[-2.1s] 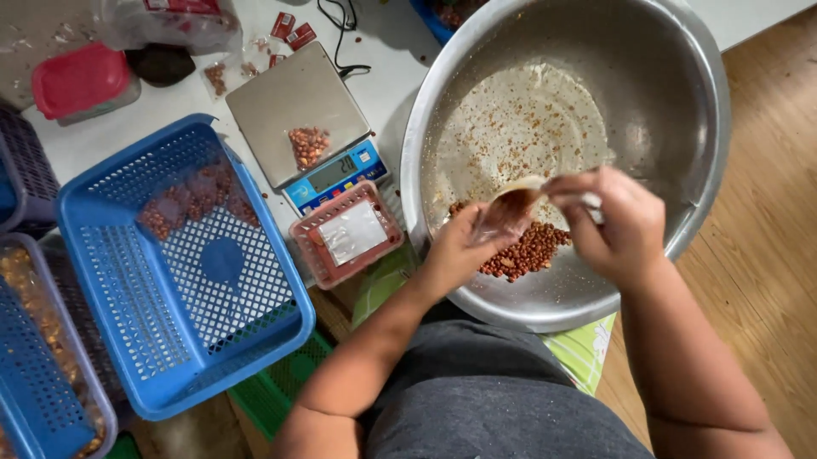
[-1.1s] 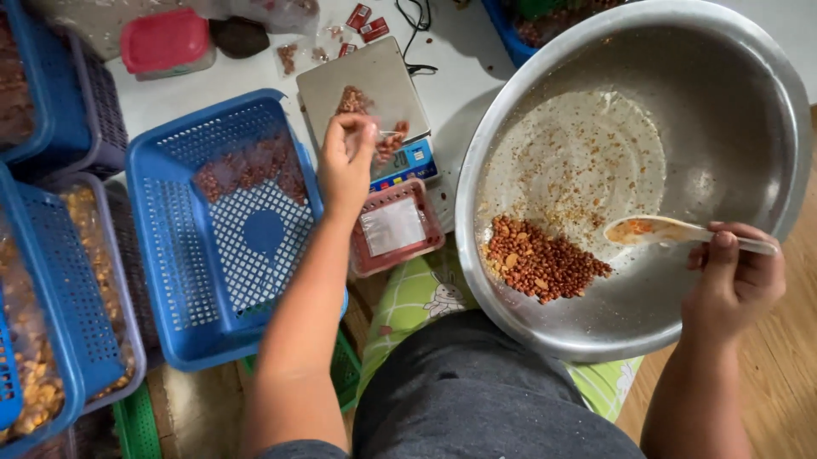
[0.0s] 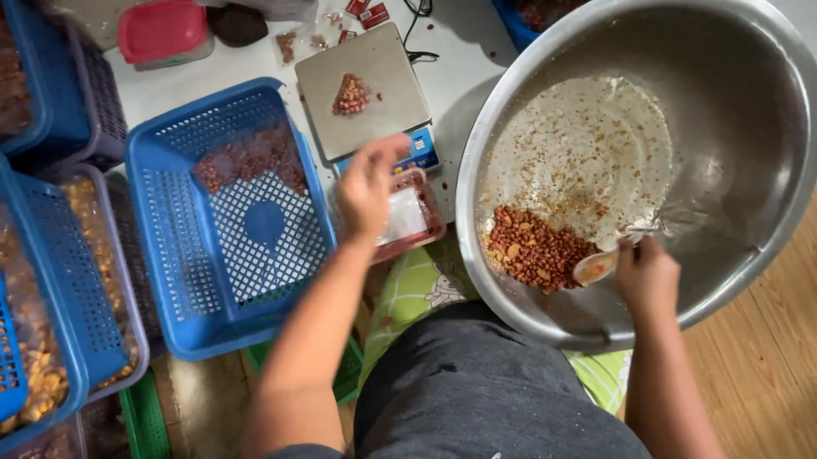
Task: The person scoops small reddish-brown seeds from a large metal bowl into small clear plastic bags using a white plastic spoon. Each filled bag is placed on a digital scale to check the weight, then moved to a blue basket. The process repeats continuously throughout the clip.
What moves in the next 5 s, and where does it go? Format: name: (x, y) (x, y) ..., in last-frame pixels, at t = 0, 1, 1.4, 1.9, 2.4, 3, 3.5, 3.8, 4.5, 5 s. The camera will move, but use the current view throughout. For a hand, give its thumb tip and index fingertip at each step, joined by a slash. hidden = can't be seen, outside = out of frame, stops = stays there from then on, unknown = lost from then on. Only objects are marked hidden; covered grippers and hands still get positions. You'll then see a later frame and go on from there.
white plastic spoon: (610, 260) (612, 251) (608, 254) (604, 251) (604, 246) (595, 258) (528, 230) (583, 211) (655, 196) (584, 234)
small clear bag of seeds: (389, 156) (354, 107) (354, 107) hidden hidden hidden hidden hidden hidden hidden
small clear bag of seeds: (351, 94) (539, 259) (503, 220) hidden hidden hidden hidden hidden hidden hidden
small clear bag of seeds: hidden hidden hidden hidden hidden hidden (368, 169) (447, 199) (558, 236) (383, 132)
left hand: (396, 155)/(410, 150) (539, 256)/(559, 230) (493, 193)/(516, 214) (381, 117)/(381, 111) (238, 162)/(262, 157) (397, 226)/(391, 203) (378, 176)/(386, 163) (453, 195)/(467, 201) (565, 246)/(576, 231) (387, 142)/(375, 111)
right hand: (625, 241)/(632, 260) (633, 240)/(623, 245) (633, 240)/(625, 242) (631, 236)/(624, 237) (630, 230)/(622, 235) (599, 238)/(604, 240) (535, 204)/(534, 220) (602, 187)/(599, 201) (694, 211)/(670, 209) (577, 206)/(587, 211)

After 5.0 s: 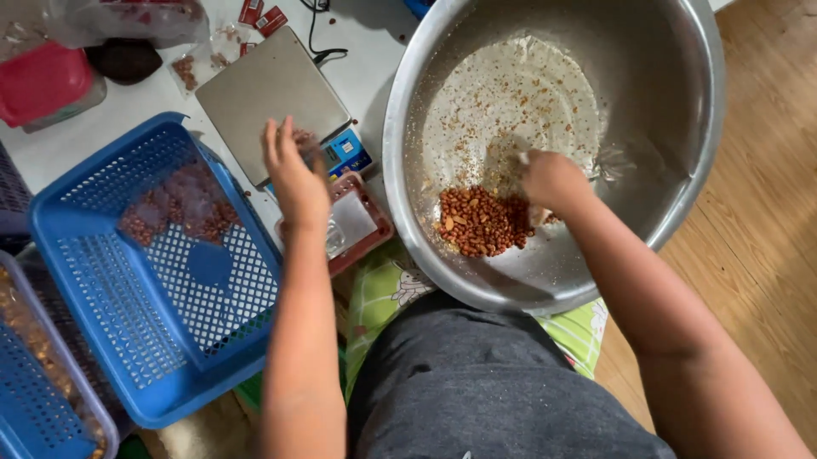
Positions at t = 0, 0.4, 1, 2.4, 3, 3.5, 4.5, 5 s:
white plastic spoon: (534, 198) (457, 198) (481, 166) (572, 125) (607, 147) (572, 164) (602, 160) (529, 198)
small clear bag of seeds: (306, 143) (289, 143) (289, 143) (289, 143) (289, 143) (300, 130) (434, 209) (357, 171)
small clear bag of seeds: hidden hidden (361, 193) (487, 213) (312, 107) (256, 117) (256, 117) (276, 107)
left hand: (315, 152)/(292, 123) (350, 223)/(335, 209) (347, 187)/(387, 192) (510, 227)/(507, 192) (304, 100)/(328, 106) (282, 129)/(286, 124) (418, 199)/(436, 203) (293, 102)/(249, 73)
right hand: (520, 172)/(532, 174) (430, 184)/(431, 182) (490, 135)/(484, 141) (608, 93)/(599, 109) (649, 118)/(637, 131) (613, 140)/(601, 148) (656, 159)/(652, 160) (550, 190)/(545, 184)

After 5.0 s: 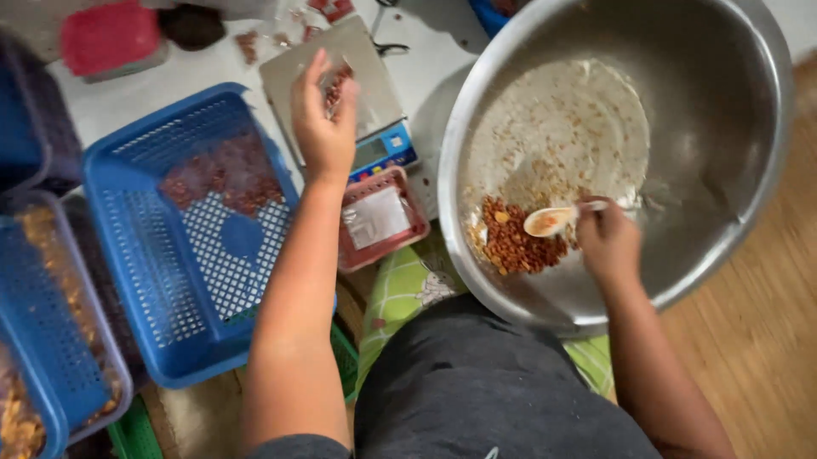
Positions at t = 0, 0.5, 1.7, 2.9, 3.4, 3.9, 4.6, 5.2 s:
white plastic spoon: (564, 217) (596, 208) (654, 196) (530, 230) (508, 212) (604, 168) (616, 206) (519, 218)
small clear bag of seeds: (413, 164) (338, 112) (323, 126) hidden hidden hidden hidden hidden
small clear bag of seeds: (337, 91) (521, 240) hidden hidden hidden hidden hidden hidden
small clear bag of seeds: hidden hidden hidden hidden (346, 171) (530, 216) (426, 144) (342, 133)
left hand: (354, 88)/(317, 54) (525, 259)/(547, 203) (296, 113)/(297, 106) (380, 226)/(370, 204) (348, 188)/(353, 168) (531, 231)/(529, 224) (409, 128)/(429, 144) (382, 226)/(367, 200)
right hand: (587, 211)/(582, 206) (630, 198)/(623, 199) (719, 190)/(703, 186) (525, 214)/(529, 216) (510, 185)/(516, 203) (638, 146)/(631, 153) (629, 186)/(637, 188) (515, 206)/(516, 204)

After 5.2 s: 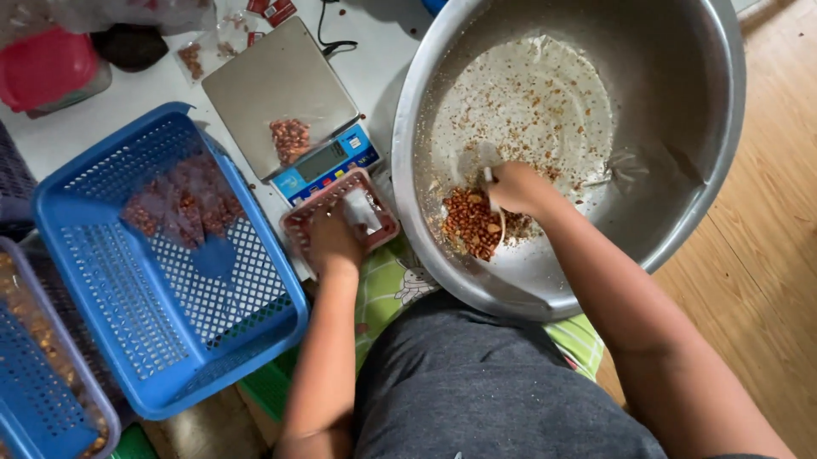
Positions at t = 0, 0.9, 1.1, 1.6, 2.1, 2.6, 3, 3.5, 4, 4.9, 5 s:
white plastic spoon: (494, 204) (466, 196) (437, 193) (518, 141) (586, 169) (544, 214) (513, 214) (593, 181) (618, 172) (608, 186) (601, 191)
small clear bag of seeds: (290, 138) (290, 138) (290, 138) (290, 138) (290, 138) (290, 138) (304, 130) (498, 246) (406, 198) (273, 134) (273, 134)
small clear bag of seeds: (359, 208) (336, 192) (334, 210) (460, 220) (505, 220) (284, 113) (270, 112) (270, 112) (270, 112) (489, 232) (502, 251)
left hand: (360, 227)/(342, 203) (338, 198)/(342, 163) (327, 208)/(348, 194) (470, 229)/(463, 222) (521, 236)/(525, 205) (286, 104)/(284, 90) (293, 120)/(296, 111) (510, 272)/(521, 213) (402, 195)/(422, 194) (472, 203)/(496, 205) (497, 233)/(504, 205)
right hand: (488, 192)/(491, 191) (446, 173)/(452, 175) (423, 172)/(429, 178) (540, 112)/(538, 116) (631, 181)/(603, 186) (561, 188)/(560, 189) (523, 193)/(531, 199) (634, 159)/(624, 167) (663, 155)/(658, 157) (652, 170)/(645, 173) (646, 173)/(637, 177)

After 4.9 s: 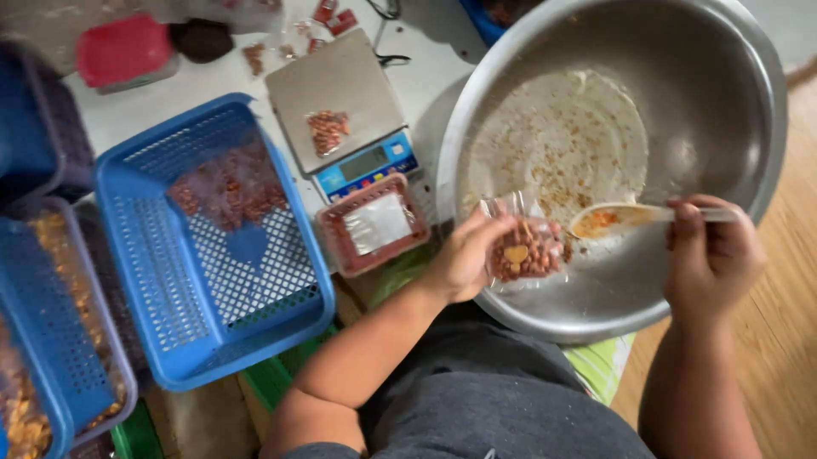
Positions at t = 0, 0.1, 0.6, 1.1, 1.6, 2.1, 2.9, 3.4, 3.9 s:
white plastic spoon: (645, 215) (637, 219) (586, 214) (603, 206) (568, 227) (567, 223) (659, 207) (650, 207) (644, 207)
small clear bag of seeds: (328, 130) (328, 130) (328, 130) (328, 130) (412, 182) (507, 241) (352, 150) hidden hidden
small clear bag of seeds: (525, 245) (535, 265) (538, 282) (485, 205) (308, 94) (306, 102) (306, 102) (252, 151) hidden
left hand: (511, 215)/(534, 220) (532, 247)/(541, 221) (537, 262)/(551, 261) (466, 179)/(483, 185) (350, 124)/(349, 124) (514, 253)/(527, 216) (363, 146)/(370, 139) (231, 138)/(212, 131) (232, 197)/(188, 181)
right hand: (691, 203)/(683, 206) (684, 206)/(674, 209) (627, 196)/(615, 199) (637, 183)/(624, 188) (592, 215)/(588, 215) (599, 206)/(590, 213) (710, 190)/(700, 198) unknown

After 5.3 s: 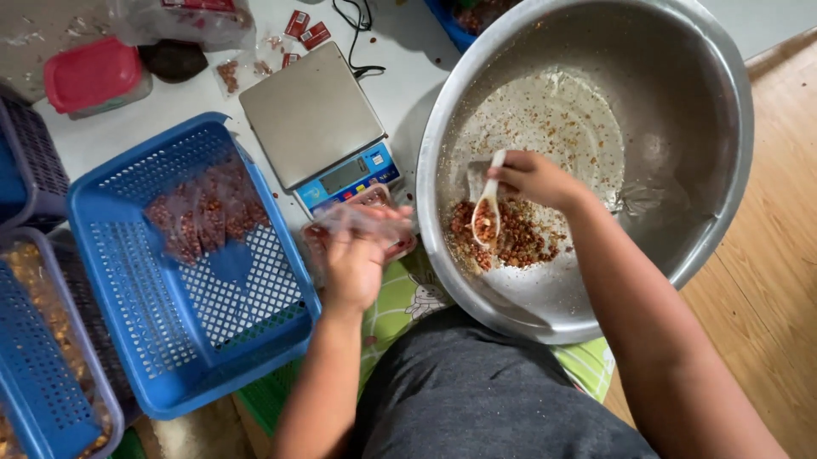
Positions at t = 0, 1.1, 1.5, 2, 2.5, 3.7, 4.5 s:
white plastic spoon: (488, 201) (621, 196) (686, 198) (685, 240) (649, 231) (658, 190) (603, 208)
small clear bag of seeds: (361, 223) (320, 124) (308, 142) (308, 142) (308, 142) (529, 251) (524, 206)
left hand: (369, 220)/(380, 215) (320, 124)/(329, 114) (467, 264)/(412, 234) (421, 205)/(390, 165) (449, 200)/(424, 162) (545, 276)/(554, 223) (507, 198)/(533, 202)
right hand: (493, 174)/(493, 186) (651, 184)/(644, 182) (732, 183)/(724, 182) (733, 244)/(721, 241) (669, 229)/(674, 229) (703, 182)/(696, 185) (631, 184)/(627, 191)

